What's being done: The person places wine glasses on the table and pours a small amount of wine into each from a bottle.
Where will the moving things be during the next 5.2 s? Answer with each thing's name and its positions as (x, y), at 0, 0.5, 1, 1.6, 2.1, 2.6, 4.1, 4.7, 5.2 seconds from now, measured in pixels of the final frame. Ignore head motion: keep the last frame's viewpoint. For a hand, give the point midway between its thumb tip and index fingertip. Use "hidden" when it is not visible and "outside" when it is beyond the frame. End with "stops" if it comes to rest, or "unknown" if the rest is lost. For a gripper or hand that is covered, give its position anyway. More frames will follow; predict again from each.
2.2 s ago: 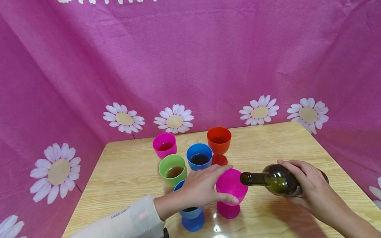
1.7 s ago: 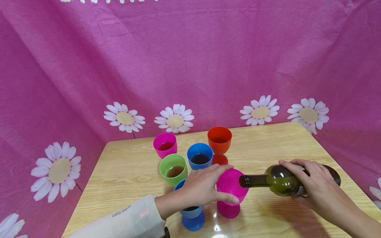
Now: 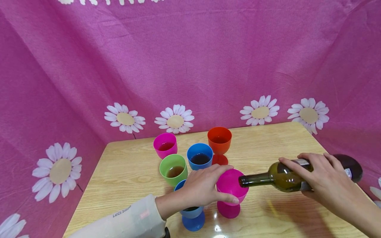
dark green wine bottle: (300, 175) (300, 173) (300, 171) (301, 169) (301, 168) stops
right hand: (288, 175) (287, 174) (288, 171) (287, 169) (282, 165) (284, 162) stops

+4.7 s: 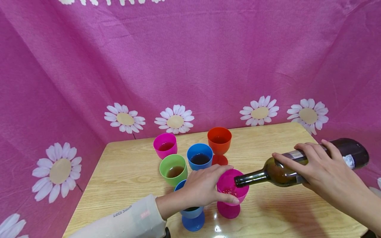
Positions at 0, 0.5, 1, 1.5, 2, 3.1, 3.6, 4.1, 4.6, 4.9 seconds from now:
right hand: (282, 161) (282, 161) (283, 161) (284, 161) (284, 161) (288, 163) (288, 164) (288, 164) (282, 159) (284, 171)

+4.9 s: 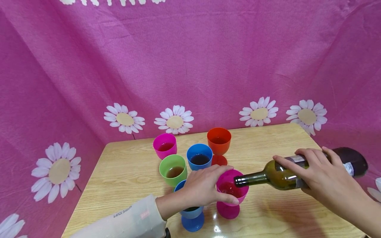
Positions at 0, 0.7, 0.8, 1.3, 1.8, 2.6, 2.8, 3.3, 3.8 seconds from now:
dark green wine bottle: (300, 172) (295, 180) (292, 181) (279, 180) (268, 177) (260, 167) (259, 166) (261, 161) (266, 159)
right hand: (284, 171) (282, 178) (281, 179) (271, 178) (262, 172) (257, 163) (256, 162) (258, 157) (263, 154)

